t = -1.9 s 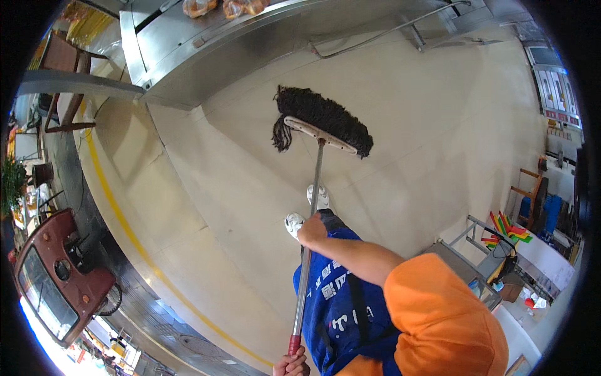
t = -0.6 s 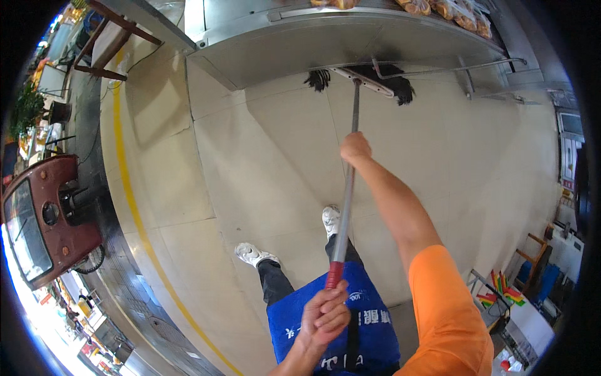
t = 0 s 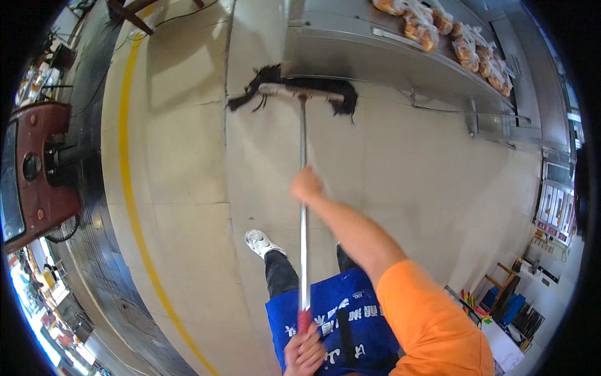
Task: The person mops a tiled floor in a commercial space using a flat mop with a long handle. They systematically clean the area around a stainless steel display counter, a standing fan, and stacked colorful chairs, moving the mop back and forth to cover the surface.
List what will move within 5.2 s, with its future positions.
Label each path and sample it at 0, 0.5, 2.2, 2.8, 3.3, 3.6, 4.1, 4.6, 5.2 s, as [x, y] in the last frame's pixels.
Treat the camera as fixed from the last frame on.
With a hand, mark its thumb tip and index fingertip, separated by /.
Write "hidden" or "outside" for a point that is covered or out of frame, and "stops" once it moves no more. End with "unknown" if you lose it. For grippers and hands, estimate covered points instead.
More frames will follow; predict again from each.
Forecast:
flat mop with black strands and long metal handle: [302, 95] [261, 145] [468, 240] [405, 257] [272, 248] [332, 249] [442, 289] [407, 304] [367, 310]
left hand: [307, 336]/[308, 336] outside [412, 298]/[405, 297] [250, 332]/[243, 335] [109, 350]/[105, 340] [148, 357]/[142, 345] [376, 338]/[378, 323] [291, 349]/[284, 347] [273, 375]/outside
right hand: [301, 182]/[309, 178] [269, 241]/[279, 231] [410, 245]/[408, 249] [299, 266]/[294, 271] [169, 276]/[170, 276] [228, 286]/[227, 289] [396, 276]/[395, 278] [326, 313]/[321, 314] [287, 331]/[284, 333]

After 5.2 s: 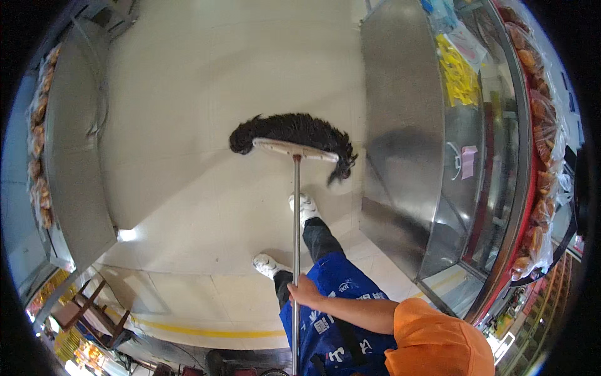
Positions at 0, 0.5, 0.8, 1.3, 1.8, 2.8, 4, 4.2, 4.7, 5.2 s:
flat mop with black strands and long metal handle: [297, 152] [327, 25] [337, 65] [314, 236] [306, 230] [245, 310] outside outside [256, 374] [274, 334]
left hand: [278, 358]/[294, 364] [335, 188]/[349, 201] [333, 258]/[340, 256] outside outside outside outside outside outside outside
right hand: [289, 286]/[296, 286] [324, 89]/[332, 84] [335, 142]/[341, 136] [295, 306]/[307, 293] [308, 303]/[317, 292] [269, 338]/[269, 332] [292, 366]/[293, 367] [294, 318]/[298, 319] [279, 350]/[283, 350] [263, 331]/[264, 330]

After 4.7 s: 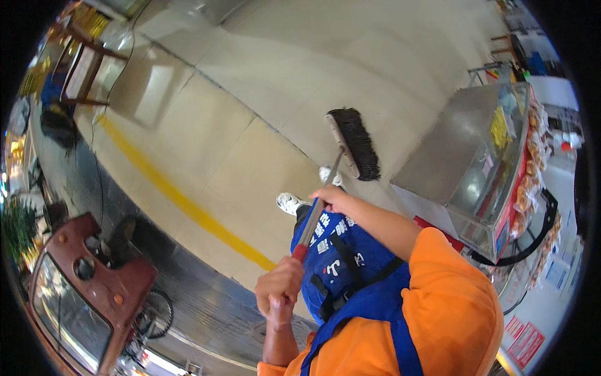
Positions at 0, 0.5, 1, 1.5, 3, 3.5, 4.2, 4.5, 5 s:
flat mop with black strands and long metal handle: [343, 147] [374, 134] [392, 107] [376, 89] [436, 144] [362, 82] [396, 39] [307, 49] outside
left hand: [275, 294]/[293, 297] [255, 248]/[246, 229] [251, 101]/[266, 120] [281, 54]/[284, 71] [361, 101]/[361, 107] [226, 72]/[223, 88] [305, 93]/[308, 95] [158, 169]/[166, 179] [234, 65]/[239, 65]
right hand: [309, 195]/[317, 196] [300, 171]/[300, 172] [304, 131]/[304, 130] [282, 106]/[283, 107] [372, 144]/[369, 151] [278, 100]/[286, 111] [353, 78]/[363, 85] [236, 120]/[251, 122] [282, 33]/[291, 36]

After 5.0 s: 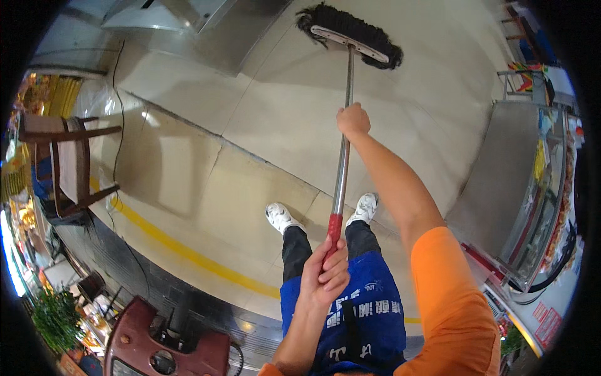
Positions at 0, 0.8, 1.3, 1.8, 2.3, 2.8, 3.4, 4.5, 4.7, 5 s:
flat mop with black strands and long metal handle: [351, 44] [208, 100] [322, 179] [425, 231] [450, 242] [460, 271] [471, 263] [474, 256] stops
left hand: [327, 238]/[338, 246] [264, 337]/[275, 334] outside [505, 323]/[476, 315] [511, 166]/[506, 159] [448, 290]/[442, 279] [473, 277]/[465, 274] [483, 264]/[480, 264] stops
right hand: [340, 112]/[351, 114] [242, 204]/[251, 190] [220, 265]/[228, 266] [387, 206]/[384, 209] [424, 196]/[420, 196] [424, 250]/[419, 251] [439, 249]/[438, 247] [455, 245]/[453, 244] [459, 247]/[459, 246] [458, 248]/[457, 248]

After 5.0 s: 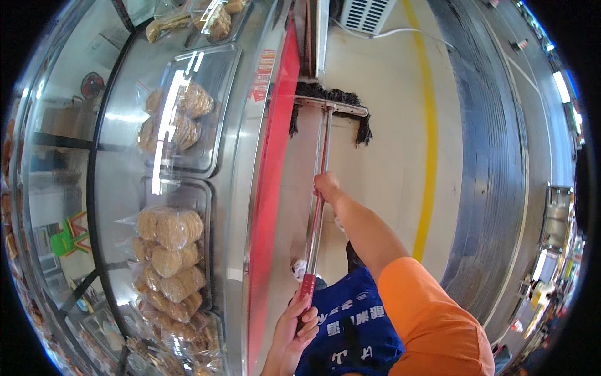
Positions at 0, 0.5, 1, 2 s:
flat mop with black strands and long metal handle: [330, 106] [320, 107] [330, 154] [308, 174]
left hand: [307, 299]/[310, 287] [351, 325]/[353, 313] outside [386, 342]/[386, 327]
right hand: [315, 182]/[313, 186] [331, 215]/[332, 212] [325, 280]/[335, 275] [359, 222]/[359, 218]

